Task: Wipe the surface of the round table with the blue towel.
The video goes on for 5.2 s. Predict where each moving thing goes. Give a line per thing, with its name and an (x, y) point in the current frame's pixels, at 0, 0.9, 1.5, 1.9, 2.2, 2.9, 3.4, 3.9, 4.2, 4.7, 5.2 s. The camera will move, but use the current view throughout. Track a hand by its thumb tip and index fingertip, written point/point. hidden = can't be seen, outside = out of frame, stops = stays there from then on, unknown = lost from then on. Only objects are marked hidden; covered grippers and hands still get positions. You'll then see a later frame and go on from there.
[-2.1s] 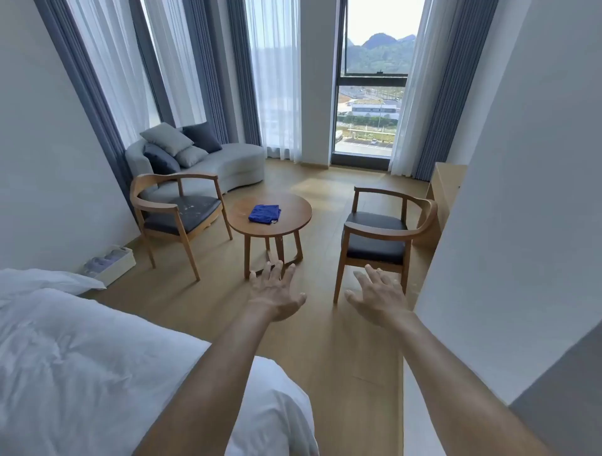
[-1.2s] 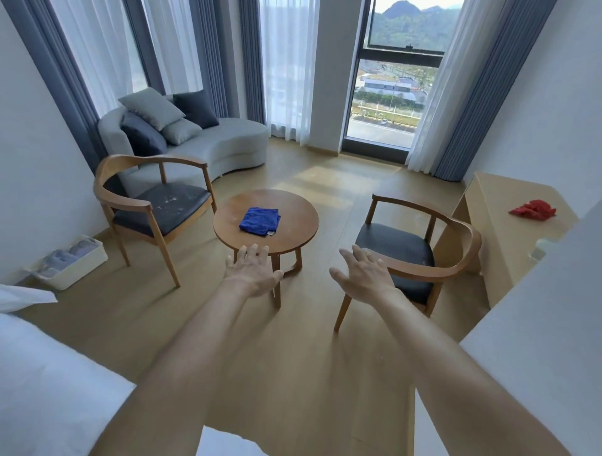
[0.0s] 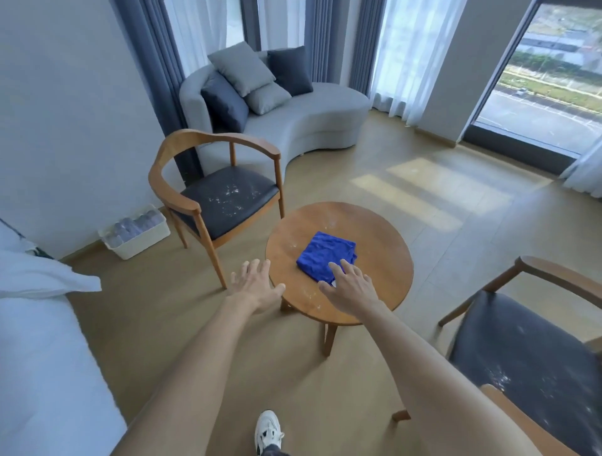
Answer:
blue towel: (325, 256) (325, 256) (325, 256) (324, 260) (325, 264) (324, 262) (320, 273) (316, 272) (317, 274) (327, 270) (327, 272)
left hand: (283, 283)/(266, 257) (324, 239)/(320, 227) (314, 239)/(315, 232) (318, 235)/(321, 229) (320, 235)/(326, 228) (319, 233)/(326, 232) (295, 263)/(301, 262) (304, 259)/(312, 251) (305, 255)/(313, 248) (288, 233)/(289, 228) (302, 223)/(307, 214)
right hand: (320, 279)/(331, 261) (340, 238)/(352, 234) (330, 246)/(342, 244) (339, 245)/(346, 236) (344, 249)/(349, 238) (348, 256)/(344, 248) (334, 281)/(329, 274) (317, 271)/(321, 254) (313, 282)/(315, 258) (317, 260)/(328, 249) (313, 264)/(319, 249)

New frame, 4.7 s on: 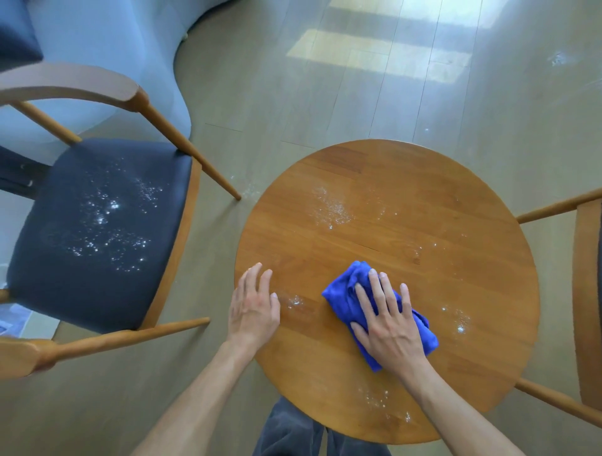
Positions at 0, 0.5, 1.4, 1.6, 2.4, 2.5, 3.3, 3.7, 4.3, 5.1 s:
blue towel: (376, 315) (376, 316) (373, 190) (362, 230) (470, 263) (467, 234) (433, 349) (493, 274) (434, 300) (354, 176)
left hand: (272, 293)/(267, 272) (285, 247)/(283, 219) (292, 246)/(294, 218) (292, 246)/(294, 217) (358, 259)/(350, 226) (359, 258)/(351, 225) (358, 261)/(355, 221) (358, 260)/(352, 222) (359, 258)/(348, 223) (338, 254)/(335, 226)
right hand: (357, 318)/(364, 283) (348, 322)/(346, 287) (351, 189)/(356, 167) (340, 230)/(341, 206) (449, 256)/(457, 231) (444, 223)/(459, 203) (420, 352)/(417, 322) (470, 253)/(500, 239) (417, 306)/(416, 275) (329, 176)/(341, 152)

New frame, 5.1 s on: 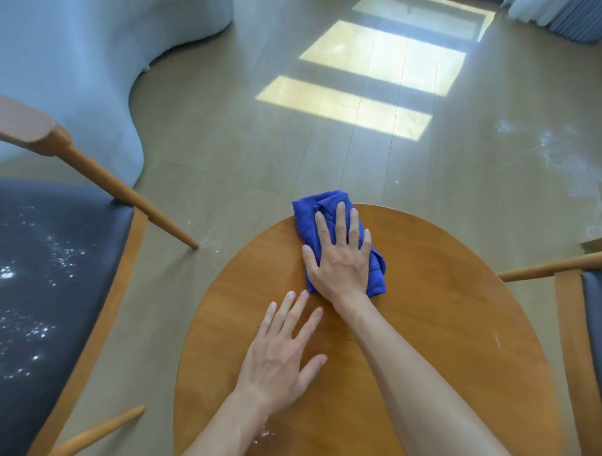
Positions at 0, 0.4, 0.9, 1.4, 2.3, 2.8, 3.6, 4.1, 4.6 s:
blue towel: (337, 244) (275, 367) outside (351, 358) outside outside outside (552, 440) (386, 340)
left hand: (323, 356)/(317, 312) (214, 328)/(203, 299) (265, 356)/(259, 303) (263, 349)/(263, 307) (332, 418)/(309, 352) (347, 420)/(321, 353) (322, 413)/(312, 351) (329, 413)/(312, 351) (333, 413)/(309, 357)
right hand: (309, 246)/(323, 217) (238, 395)/(233, 350) outside (323, 354)/(339, 321) outside (448, 452)/(474, 423) outside (517, 410)/(549, 401) (371, 355)/(371, 323)

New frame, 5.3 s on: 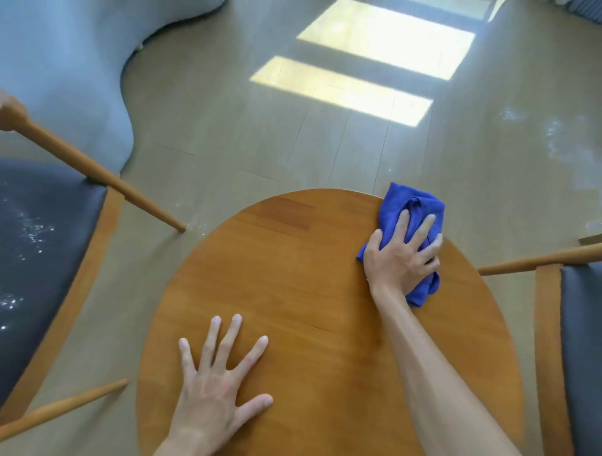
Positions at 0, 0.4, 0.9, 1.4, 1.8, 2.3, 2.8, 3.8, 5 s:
blue towel: (407, 240) (230, 260) (449, 289) (285, 272) (192, 387) outside outside (460, 404) (386, 288)
left hand: (270, 398)/(261, 339) (268, 404)/(260, 349) (269, 395)/(260, 338) (205, 385)/(204, 343) (121, 373)/(123, 337) (223, 410)/(223, 362) (270, 422)/(266, 365) (282, 416)/(275, 361) (264, 402)/(239, 345)
right hand: (379, 232)/(401, 217) (216, 282)/(211, 251) (428, 294)/(441, 270) (259, 276)/(277, 251) (184, 419)/(165, 381) outside outside (444, 418)/(459, 389) (375, 309)/(381, 280)

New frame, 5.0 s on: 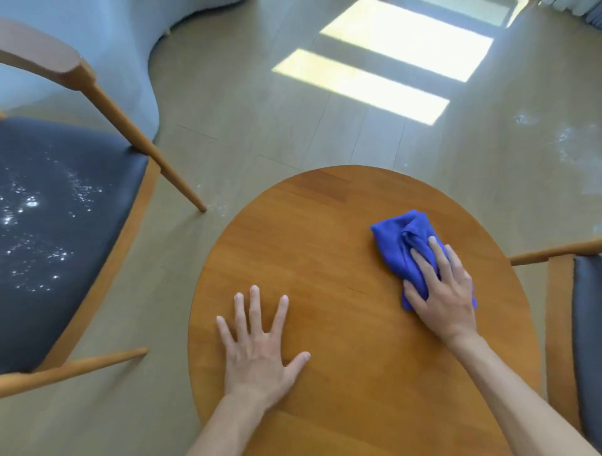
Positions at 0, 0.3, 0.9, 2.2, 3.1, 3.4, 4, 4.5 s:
blue towel: (418, 258) (372, 207) (336, 264) (382, 367) (312, 363) (270, 404) (474, 430) (301, 409)
left hand: (305, 351)/(279, 302) (308, 365)/(279, 302) (259, 351)/(254, 319) (258, 352)/(242, 325) (219, 344)/(221, 316) (223, 330)/(222, 310) (263, 357)/(237, 322) (234, 342)/(229, 316)
right hand: (406, 276)/(413, 251) (341, 210)/(363, 193) (346, 290)/(334, 258) (394, 397)/(381, 360) (276, 359)/(311, 344) (257, 444)/(255, 402) (455, 452)/(479, 429) (260, 407)/(298, 391)

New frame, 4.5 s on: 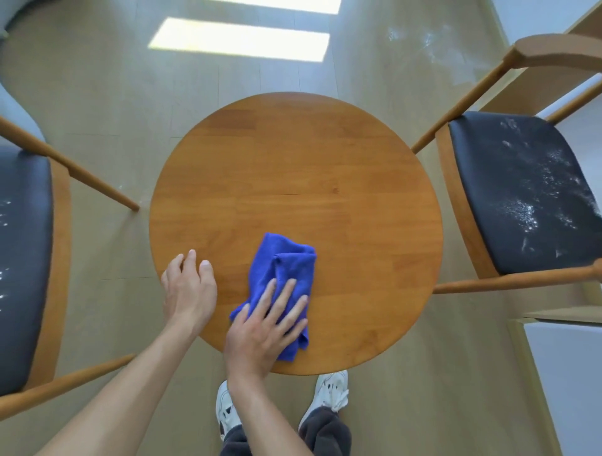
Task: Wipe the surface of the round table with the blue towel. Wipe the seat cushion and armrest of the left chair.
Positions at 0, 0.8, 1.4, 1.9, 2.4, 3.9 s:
blue towel: (278, 291) (397, 209) (201, 249) (253, 293) (251, 262) hidden
left hand: (201, 261)/(190, 250) (214, 252)/(202, 247) (151, 256)/(151, 247) (216, 292)/(214, 276) (229, 253)/(242, 234) unknown
right hand: (245, 303)/(271, 281) (387, 230)/(398, 210) (198, 287)/(195, 254) (266, 337)/(247, 305) (279, 258)/(272, 205) unknown

